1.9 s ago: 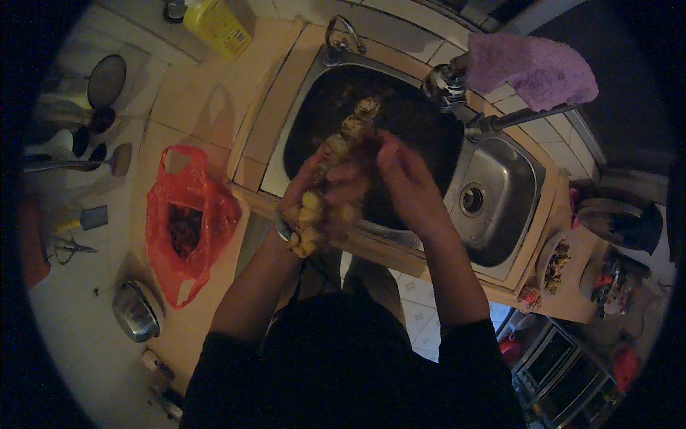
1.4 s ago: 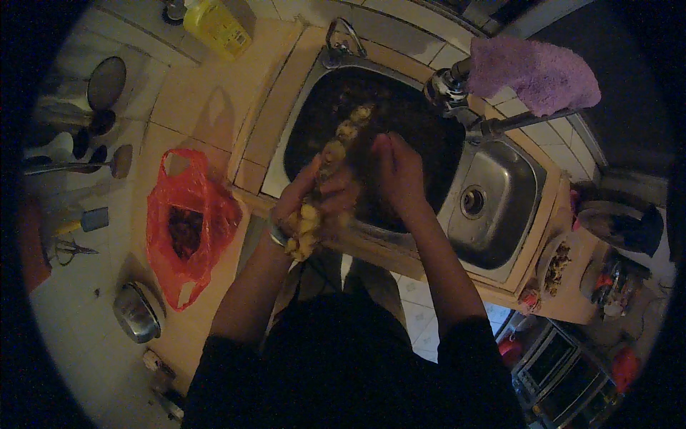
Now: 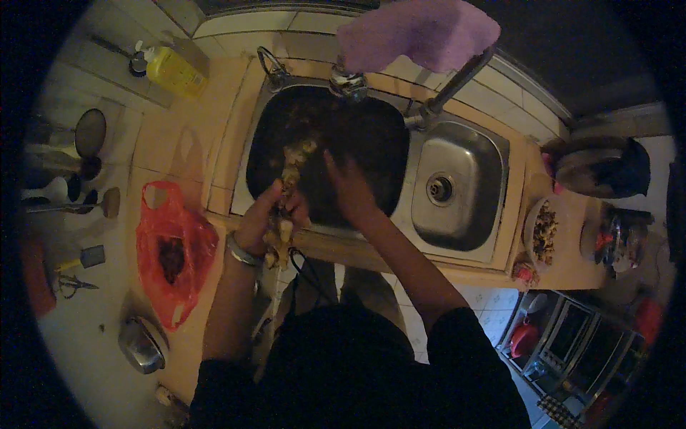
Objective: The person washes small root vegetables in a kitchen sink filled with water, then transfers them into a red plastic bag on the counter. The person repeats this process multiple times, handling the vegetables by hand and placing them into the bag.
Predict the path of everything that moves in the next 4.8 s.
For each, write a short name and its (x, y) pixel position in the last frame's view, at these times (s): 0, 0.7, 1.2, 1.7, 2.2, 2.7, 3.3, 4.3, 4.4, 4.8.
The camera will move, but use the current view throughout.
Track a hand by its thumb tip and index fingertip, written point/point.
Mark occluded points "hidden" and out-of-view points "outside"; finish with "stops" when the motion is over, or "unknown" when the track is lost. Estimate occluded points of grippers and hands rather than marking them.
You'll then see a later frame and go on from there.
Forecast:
bunch of ginger roots: (287, 195) (533, 230) (549, 226) hidden hidden hidden hidden hidden hidden hidden
red plastic bag: (174, 253) (174, 253) (174, 253) (174, 253) (176, 246) (186, 256) (198, 233) (203, 240) (204, 238) (208, 227)
left hand: (272, 180)/(288, 203) (537, 238)/(528, 226) (546, 234)/(553, 221) (325, 216)/(321, 199) (173, 266)/(169, 256) (182, 296)/(183, 301) (171, 247)/(173, 238) (158, 263)/(148, 256) (157, 264)/(147, 258) (163, 257)/(161, 249)
right hand: (337, 182)/(329, 154) (511, 282)/(517, 274) (513, 324)/(516, 320) (604, 261)/(611, 244) (233, 247)/(218, 243) (161, 244)/(164, 245) (170, 218)/(177, 231) (171, 238)/(178, 243) (173, 235)/(180, 240) (184, 236)/(188, 237)

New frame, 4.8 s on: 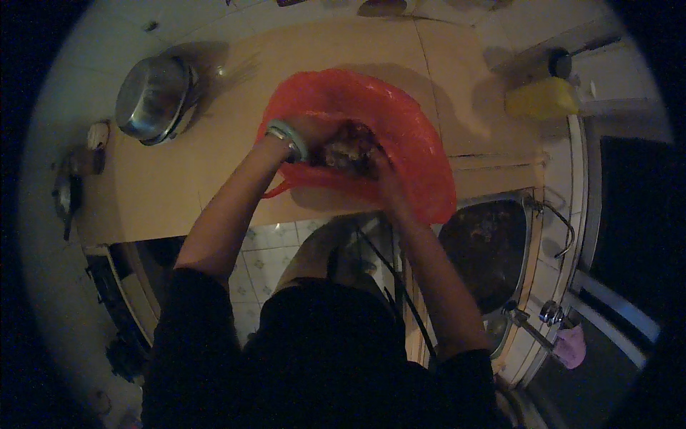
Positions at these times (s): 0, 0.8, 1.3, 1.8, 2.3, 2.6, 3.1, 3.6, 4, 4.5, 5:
red plastic bag: (359, 137) (348, 146) (348, 146) (348, 146) (374, 154) (398, 172) stops
bunch of muddy ginger roots: (348, 150) (442, 238) (461, 259) (450, 245) hidden hidden hidden hidden hidden (474, 289) (459, 265)
left hand: (339, 121)/(343, 109) (432, 221)/(435, 207) (458, 245)/(461, 231) (447, 261)/(443, 249) (473, 207)/(472, 200) (469, 216)/(490, 208) (452, 238)/(453, 229) (454, 263)/(454, 253) (455, 255)/(450, 242) (474, 259)/(476, 254) (465, 261)/(471, 241)
right hand: (377, 147)/(369, 144) (472, 247)/(456, 229) (473, 270)/(478, 262) (471, 252)/(474, 249) (454, 260)/(470, 259) (451, 250)/(456, 246) (466, 258)/(471, 257) (443, 253)/(447, 253) (445, 260)/(454, 259) (494, 294)/(481, 285) (461, 276)/(459, 269)

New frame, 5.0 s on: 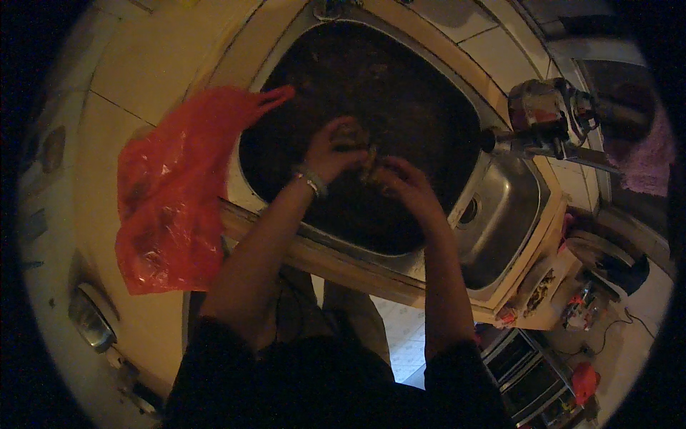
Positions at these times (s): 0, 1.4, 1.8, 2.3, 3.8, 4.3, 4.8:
bunch of muddy ginger roots: (369, 163) (368, 137) (385, 131) (383, 141) hidden hidden hidden
left hand: (367, 152)/(355, 121) (375, 140)/(364, 119) (374, 135)/(368, 121) (370, 136)/(364, 134) (355, 131)/(346, 127) (338, 131)/(323, 126) (355, 137)/(346, 128)
right hand: (382, 173)/(380, 162) (390, 141)/(392, 144) (385, 139)/(381, 139) (381, 151)/(377, 150) (355, 144)/(356, 148) (360, 172)/(364, 157) (379, 156)/(385, 137)

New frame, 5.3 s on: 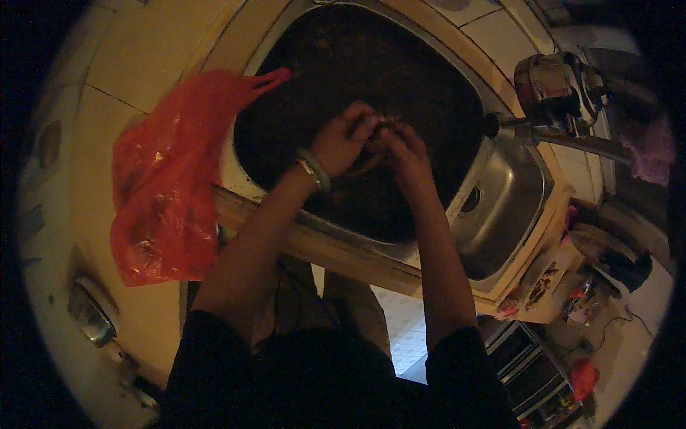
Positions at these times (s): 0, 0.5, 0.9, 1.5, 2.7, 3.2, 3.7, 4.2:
bunch of muddy ginger roots: (382, 129) (379, 132) (377, 135) (374, 139) (366, 133) (362, 128) (368, 127) (360, 128)
left hand: (378, 125)/(374, 117) (371, 132)/(354, 134) (368, 132)/(367, 116) (382, 113)/(381, 111) (373, 122)/(371, 115) (371, 133)/(365, 118) (367, 131)/(367, 111) (368, 123)/(367, 109)
right hand: (385, 133)/(383, 125) (369, 141)/(376, 132) (374, 148)/(380, 132) (383, 145)/(384, 128) (380, 115)/(374, 127) (380, 134)/(383, 129) (402, 117)/(380, 121) (378, 118)/(373, 127)

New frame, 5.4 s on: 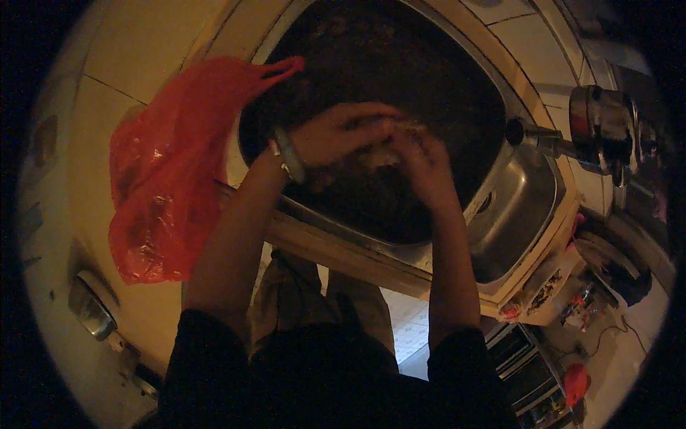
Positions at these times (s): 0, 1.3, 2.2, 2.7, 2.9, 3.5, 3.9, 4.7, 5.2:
bunch of muddy ginger roots: (390, 145) (392, 120) (386, 141) (383, 140) (385, 142) (399, 122) (394, 115) (392, 134) hidden
left hand: (391, 137)/(399, 116) (385, 124)/(387, 117) (402, 115)/(391, 118) (393, 109)/(400, 123) (395, 108)/(401, 118) (393, 105)/(386, 95) (392, 102)/(385, 99) (389, 126)/(388, 121) (382, 108)/(377, 98)
right hand: (399, 130)/(386, 130) (395, 126)/(389, 132) (405, 120)/(407, 151) (397, 142)/(384, 153) (391, 151)/(384, 154) (391, 145)/(386, 138) (392, 123)/(388, 116) (394, 116)/(393, 113) (373, 120)/(383, 120)

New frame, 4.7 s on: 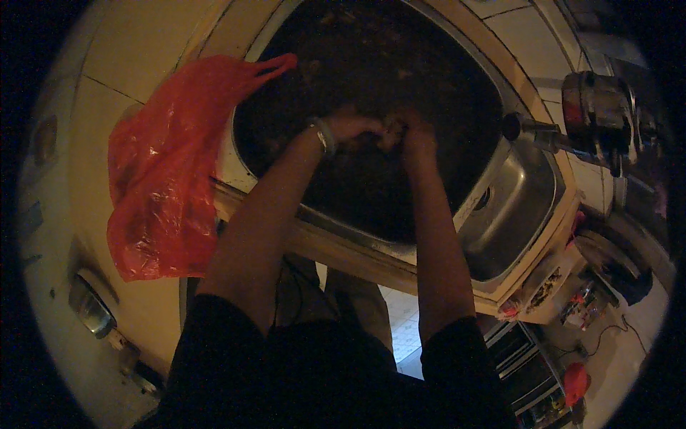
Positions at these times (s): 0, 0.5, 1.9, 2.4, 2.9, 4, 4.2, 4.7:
bunch of muddy ginger roots: (389, 131) hidden hidden hidden (368, 122) (389, 146) (384, 132) (372, 141)
left hand: (386, 123)/(386, 119) (379, 106)/(375, 95) (360, 95)/(354, 92) (381, 91)/(378, 123) (376, 91)/(381, 101) (410, 97)/(416, 77) (391, 117)/(385, 112) (369, 124)/(364, 119)
right hand: (391, 114)/(390, 110) (371, 117)/(380, 117) (359, 112)/(371, 107) (389, 112)/(406, 105) (411, 109)/(403, 121) (392, 158)/(387, 145) (388, 136)/(388, 133) (373, 139)/(381, 142)

